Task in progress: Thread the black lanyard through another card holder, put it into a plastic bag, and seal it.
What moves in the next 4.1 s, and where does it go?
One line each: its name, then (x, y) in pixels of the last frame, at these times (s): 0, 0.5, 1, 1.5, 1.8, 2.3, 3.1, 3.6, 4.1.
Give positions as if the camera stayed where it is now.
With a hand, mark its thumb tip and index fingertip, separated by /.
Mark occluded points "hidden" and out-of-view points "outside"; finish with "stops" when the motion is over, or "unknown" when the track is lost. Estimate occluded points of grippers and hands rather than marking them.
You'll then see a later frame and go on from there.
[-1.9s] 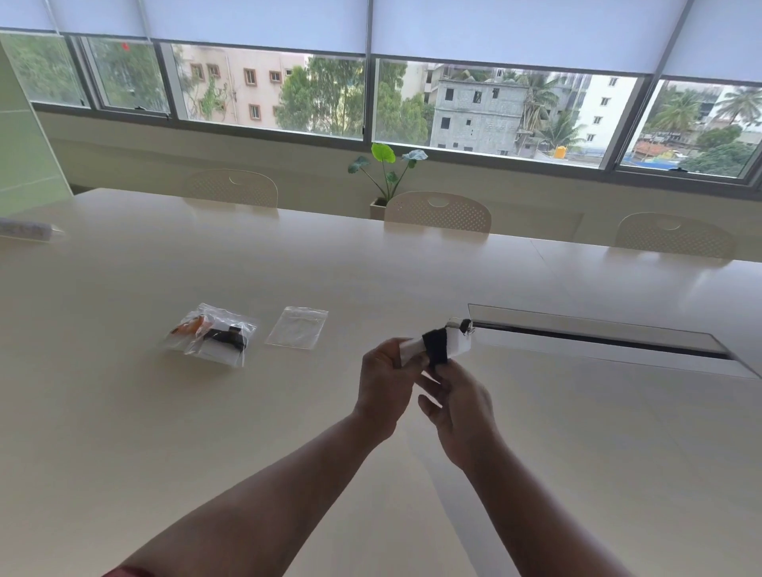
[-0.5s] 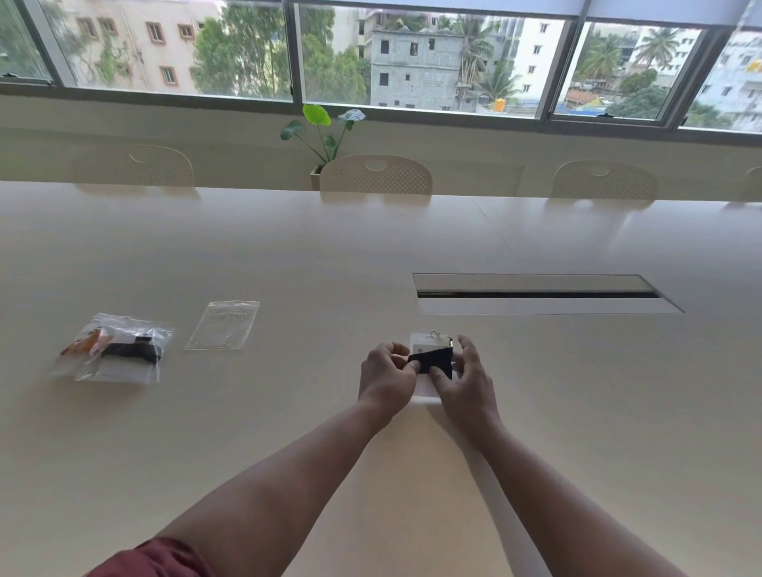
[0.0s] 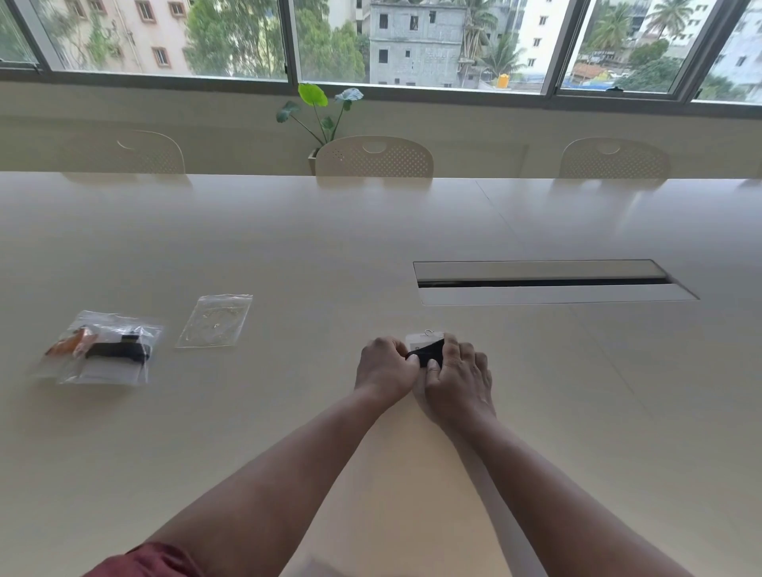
clear plastic zip bag: (215, 321) (215, 321) (215, 321) (215, 321) (215, 321) (225, 326) (271, 364) (302, 362) (304, 365)
left hand: (412, 356)/(409, 361) (412, 356)/(400, 345) (400, 360)/(402, 348) (303, 376)/(310, 363) (250, 385)/(246, 360) (249, 371)/(236, 352) (258, 386)/(262, 374) (316, 389)/(312, 376) (316, 403)/(310, 389)
right hand: (434, 360)/(451, 334) (432, 357)/(448, 328) (436, 360)/(444, 339) (328, 377)/(335, 353) (280, 367)/(293, 346) (275, 367)/(294, 347) (285, 404)/(292, 387) (347, 382)/(339, 376) (342, 388)/(336, 380)

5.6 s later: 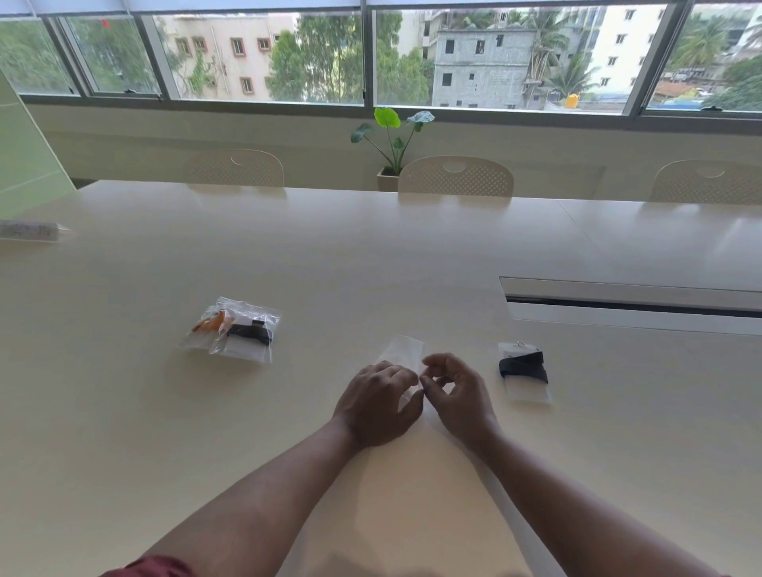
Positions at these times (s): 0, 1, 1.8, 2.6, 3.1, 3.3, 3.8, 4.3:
clear plastic zip bag: (400, 363) (401, 362) (400, 365) (404, 364) (406, 367) (408, 368) (404, 360) (415, 358)
left hand: (418, 391)/(412, 381) (407, 385)/(401, 392) (414, 381)/(400, 391) (407, 379)/(403, 390) (406, 380)/(397, 393) (404, 379)/(391, 393) (404, 387)/(394, 394) (396, 382)/(389, 385)
right hand: (423, 381)/(424, 364) (413, 384)/(419, 392) (415, 384)/(419, 388) (420, 381)/(421, 387) (423, 385)/(430, 395) (423, 383)/(431, 395) (421, 394)/(428, 395) (443, 380)/(449, 380)

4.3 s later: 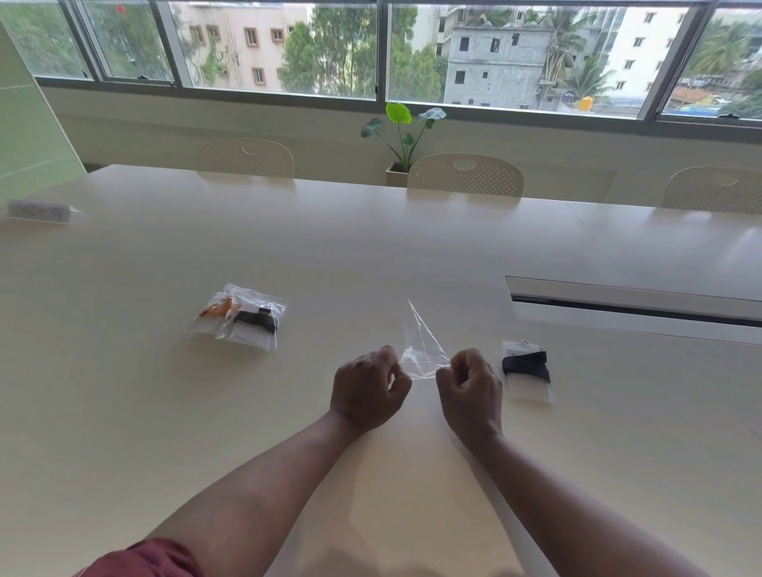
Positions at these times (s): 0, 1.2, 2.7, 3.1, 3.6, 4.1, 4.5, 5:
clear plastic zip bag: (419, 351) (416, 349) (427, 377) (418, 391) (423, 389) (432, 383) (433, 393) (426, 393)
left hand: (399, 374)/(392, 376) (399, 370)/(388, 355) (432, 407)/(423, 356) (418, 420)/(420, 359) (409, 420)/(411, 353) (455, 432)/(441, 343) (447, 420)/(439, 360) (445, 430)/(440, 353)
right hand: (445, 374)/(452, 374) (439, 375)/(446, 367) (424, 395)/(435, 368) (438, 416)/(442, 371) (449, 410)/(452, 373) (432, 406)/(435, 359) (431, 399)/(430, 368) (432, 414)/(432, 368)

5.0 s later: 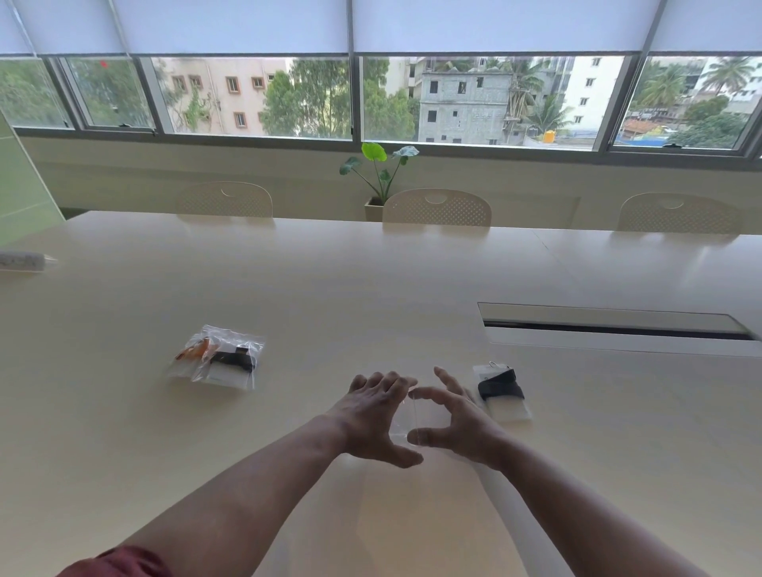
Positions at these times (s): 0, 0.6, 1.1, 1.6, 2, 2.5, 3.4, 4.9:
card holder wrapped in black lanyard: (501, 390) (501, 390) (496, 388) (495, 388) (492, 387) (493, 400) (491, 424) (478, 406)
clear plastic zip bag: (402, 424) (410, 419) (444, 405) (461, 390) (463, 390) (462, 399) (453, 419) (440, 424)
left hand: (421, 460)/(414, 383) (430, 441)/(419, 386) (485, 377)/(480, 388) (484, 357)/(496, 373) (482, 356)/(493, 373) (486, 378)/(494, 390) (490, 400)/(496, 403) (473, 446)/(459, 374)
right hand: (407, 444)/(406, 398) (455, 390)/(449, 385) (495, 387)/(508, 366) (494, 392)/(507, 369) (485, 390)/(501, 367) (484, 409)/(498, 349) (479, 425)/(473, 398) (462, 406)/(474, 384)

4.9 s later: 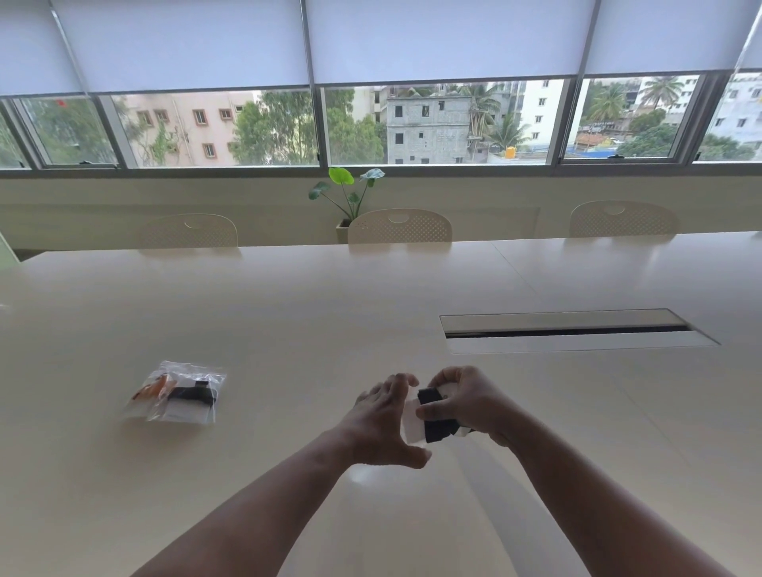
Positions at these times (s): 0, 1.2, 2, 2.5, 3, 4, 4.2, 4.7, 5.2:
card holder wrapped in black lanyard: (433, 416) (424, 428) (420, 420) (418, 428) (407, 430) (385, 447) (387, 442) (389, 446) (387, 454)
clear plastic zip bag: (399, 438) (403, 444) (405, 432) (412, 433) (407, 433) (381, 451) (385, 448) (386, 450) (384, 458)
left hand: (430, 457)/(415, 386) (420, 460)/(421, 382) (435, 456)/(407, 375) (433, 456)/(414, 407) (430, 452)/(406, 410) (416, 402)/(392, 400) (404, 388)/(392, 395) (404, 414)/(402, 408) (396, 411)/(400, 411)
right hand: (417, 418)/(429, 395) (417, 419)/(421, 410) (413, 410)/(422, 409) (408, 412)/(421, 413) (421, 444)/(407, 414) (422, 433)/(412, 419) (412, 426)/(414, 416) (409, 418)/(410, 410) (413, 411)/(412, 411)

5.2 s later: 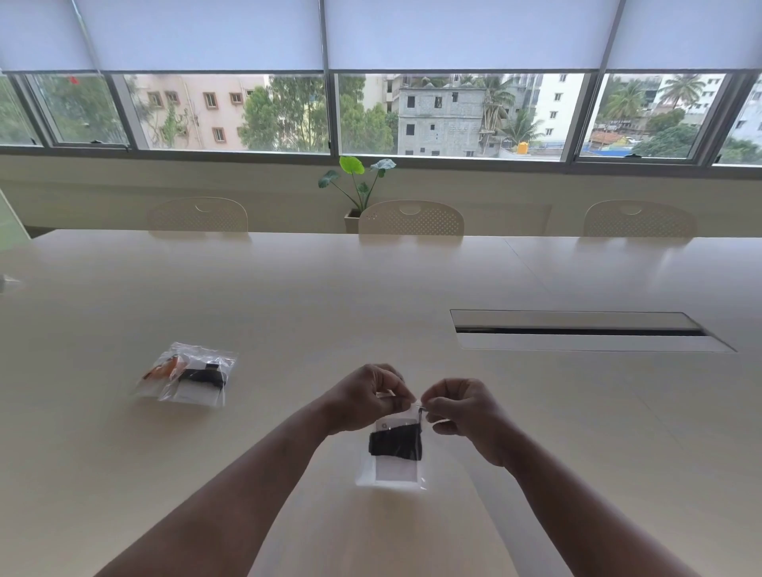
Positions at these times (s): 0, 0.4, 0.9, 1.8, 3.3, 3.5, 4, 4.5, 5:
card holder wrapped in black lanyard: (396, 446) (399, 447) (420, 438) (411, 445) (397, 461) (393, 471) (391, 486) (389, 496) (396, 463)
clear plastic zip bag: (394, 450) (398, 449) (422, 439) (413, 448) (397, 463) (392, 474) (390, 489) (387, 499) (395, 466)
left hand: (408, 404)/(411, 403) (407, 405)/(403, 402) (403, 403)/(403, 402) (399, 405)/(405, 403) (395, 414)/(404, 414) (398, 422)/(407, 422) (397, 435)/(404, 434) (399, 447)/(407, 445) (397, 427)/(398, 424)
right hand: (424, 405)/(424, 404) (425, 408)/(428, 399) (433, 391)/(429, 385) (427, 402)/(427, 409) (420, 417)/(421, 426) (418, 426)/(422, 435) (418, 441)/(422, 446) (409, 448)/(413, 455) (415, 429)/(422, 433)

